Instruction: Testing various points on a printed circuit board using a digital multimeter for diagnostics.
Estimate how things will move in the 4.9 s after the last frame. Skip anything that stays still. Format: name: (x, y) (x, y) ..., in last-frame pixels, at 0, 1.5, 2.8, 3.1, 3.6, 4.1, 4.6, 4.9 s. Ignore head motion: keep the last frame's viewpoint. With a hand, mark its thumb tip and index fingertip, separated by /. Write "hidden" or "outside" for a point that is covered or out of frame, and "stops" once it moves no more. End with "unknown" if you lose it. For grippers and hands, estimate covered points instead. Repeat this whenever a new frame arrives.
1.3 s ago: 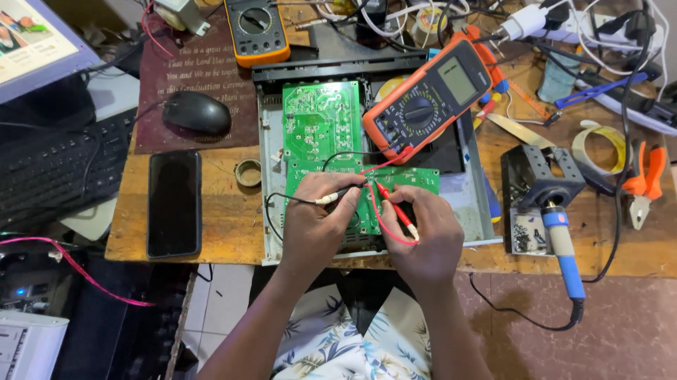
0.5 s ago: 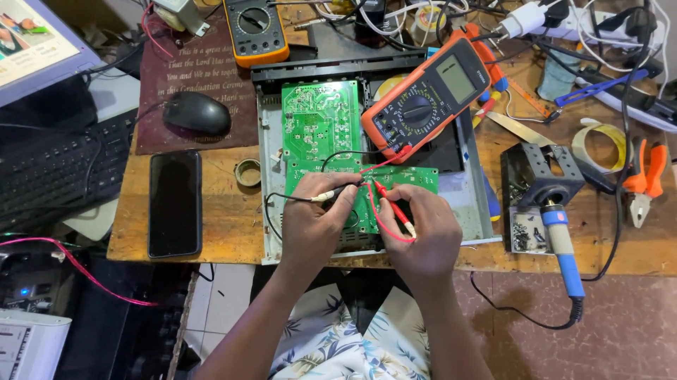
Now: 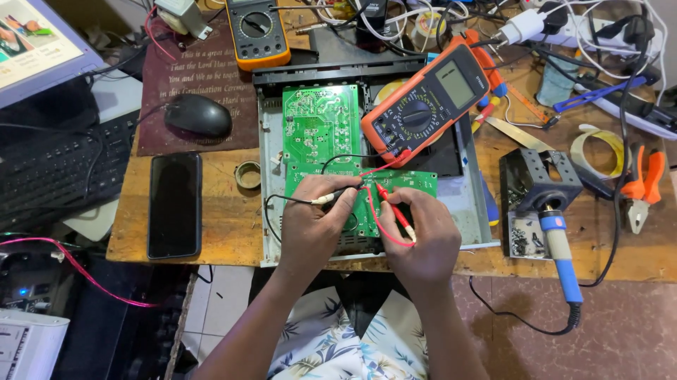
red multimeter probe with lead: (398, 213) (399, 217) (470, 266) (471, 243) (461, 212) (462, 210) (458, 214) (481, 218)
right hand: (387, 203)/(389, 201) (388, 203)/(391, 206) (453, 247)/(451, 241) (458, 231)/(460, 214) (442, 207)/(448, 203) (442, 205)/(448, 202) (442, 205)/(445, 204) (461, 197)/(453, 187)

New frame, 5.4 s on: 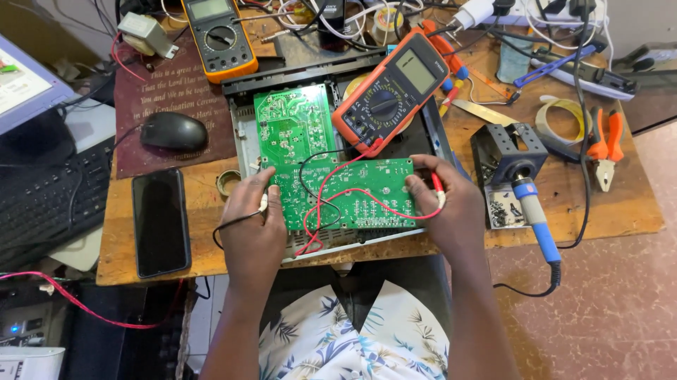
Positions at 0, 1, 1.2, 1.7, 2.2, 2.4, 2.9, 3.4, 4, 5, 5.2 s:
red multimeter probe with lead: (437, 185) (293, 352) (317, 366) (404, 228) (411, 124) (436, 126) (422, 196) (451, 251) (395, 276) (363, 259) (369, 290)
black multimeter probe with lead: (264, 196) (226, 225) (294, 250) (288, 227) (267, 249) (208, 205) (264, 229) (263, 346) (256, 275) hidden hidden
long green circuit board: (340, 194) (368, 194) stops
left hand: (270, 186)/(276, 167) (268, 223)/(290, 215) (315, 250)/(325, 243) (305, 218)/(315, 199) (285, 227)/(298, 204) (237, 194)/(245, 171) (286, 232)/(300, 237) (287, 342)/(300, 340) (296, 280)/(295, 257) (322, 187)/(326, 184) (294, 165)/(302, 165)
right hand: (413, 182)/(411, 165) outside outside (385, 223)/(373, 232) (421, 140)/(416, 111) (448, 141)/(444, 111) (433, 169)/(416, 194) (429, 233)/(420, 222) (375, 288)/(361, 272) (359, 248)/(358, 221) (392, 228)/(398, 209)

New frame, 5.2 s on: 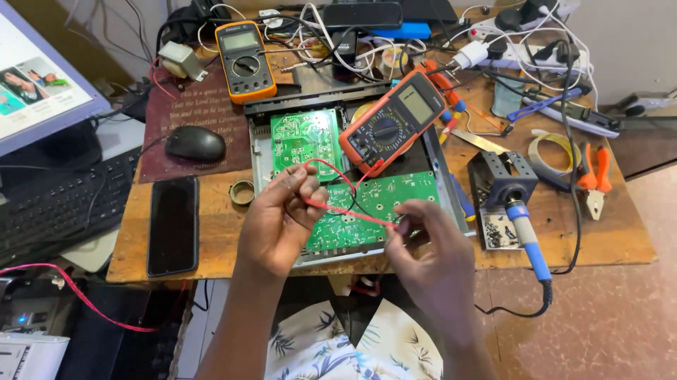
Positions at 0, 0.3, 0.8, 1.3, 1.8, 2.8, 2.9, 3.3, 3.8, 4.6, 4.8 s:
red multimeter probe with lead: (365, 287) (368, 282) (373, 273) (380, 274) (386, 245) (406, 212) (416, 200) (403, 258) (389, 218) (343, 242) (335, 258)
black multimeter probe with lead: hidden hidden hidden hidden hidden (347, 244) (346, 248) (336, 276) (345, 280) (359, 286) (340, 299)
left hand: (302, 170)/(309, 170) (372, 226)/(382, 205) (394, 234)/(395, 222) (386, 251)/(378, 239) (385, 238)/(376, 241) (349, 243)/(349, 242) (344, 242)/(345, 241) (336, 244)/(336, 249) (350, 203)/(350, 212) (365, 304)/(361, 307) (338, 306)/(343, 321)
right hand: (388, 230)/(394, 212) (372, 225)/(384, 215) (381, 229)/(385, 211) (375, 247)/(383, 244) (401, 234)/(397, 208) (476, 220)/(469, 207) (476, 222)/(468, 207) (474, 262)/(454, 248) (380, 242)/(381, 231) (393, 226)/(373, 228) (378, 251)/(358, 245)

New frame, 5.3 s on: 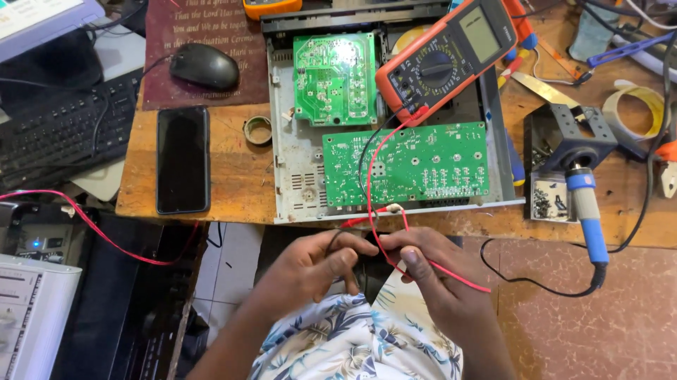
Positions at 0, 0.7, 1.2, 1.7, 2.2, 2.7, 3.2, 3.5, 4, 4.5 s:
red multimeter probe with lead: (368, 218) (342, 230) (391, 282) (389, 298) (388, 259) (383, 268) (384, 304) (333, 247) (375, 302) (350, 273)
black multimeter probe with lead: (336, 245) hidden hidden hidden hidden hidden hidden hidden (404, 322) (390, 275)
left hand: (354, 255)/(371, 251) (340, 254)/(349, 251) (384, 304)/(377, 288) (365, 259)/(380, 283) (312, 243)/(325, 237) (389, 302)/(402, 263) (407, 317)/(440, 306) (356, 252)/(386, 246) (392, 325)/(405, 304) (365, 276)/(392, 280)
right hand: (412, 246)/(386, 237) (401, 265)/(384, 220) (376, 270)/(352, 266) (377, 295)/(392, 331) (377, 267)/(375, 249) (474, 232)/(457, 254) (394, 303)/(373, 292) (458, 297)/(426, 321) outside/(502, 372) (361, 303)/(355, 245)

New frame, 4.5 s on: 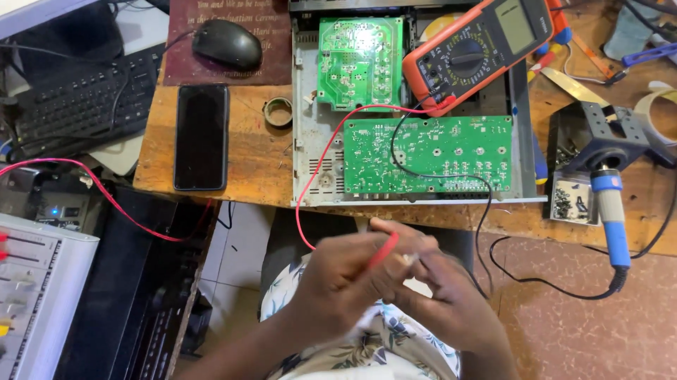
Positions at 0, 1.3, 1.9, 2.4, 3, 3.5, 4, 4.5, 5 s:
red multimeter probe with lead: (381, 256) (339, 137) (346, 135) stops
black multimeter probe with lead: (415, 264) (424, 150) (414, 162) (416, 162) (416, 159) (413, 158) stops
left hand: (398, 260)/(421, 266) (363, 145)/(364, 133) (369, 140)/(371, 132) (368, 142)/(372, 130) (370, 143)/(373, 132) (367, 143)/(374, 130) (364, 135)/(367, 126) (364, 139)/(370, 131) (365, 133)/(371, 126)
right hand: (385, 289)/(379, 231) (410, 150)/(405, 138) (401, 156)/(400, 149) (402, 155)/(399, 148) (402, 152)/(402, 147) (398, 151)/(399, 146) stops

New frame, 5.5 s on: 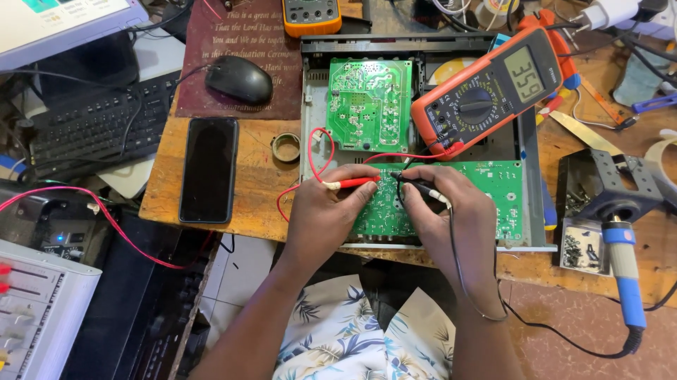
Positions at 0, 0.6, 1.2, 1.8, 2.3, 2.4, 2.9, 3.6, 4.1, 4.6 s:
black multimeter probe with lead: (425, 190) (422, 190) (422, 196) (422, 196) (421, 196) (421, 196) (420, 198) (418, 197) (417, 202) (417, 203)

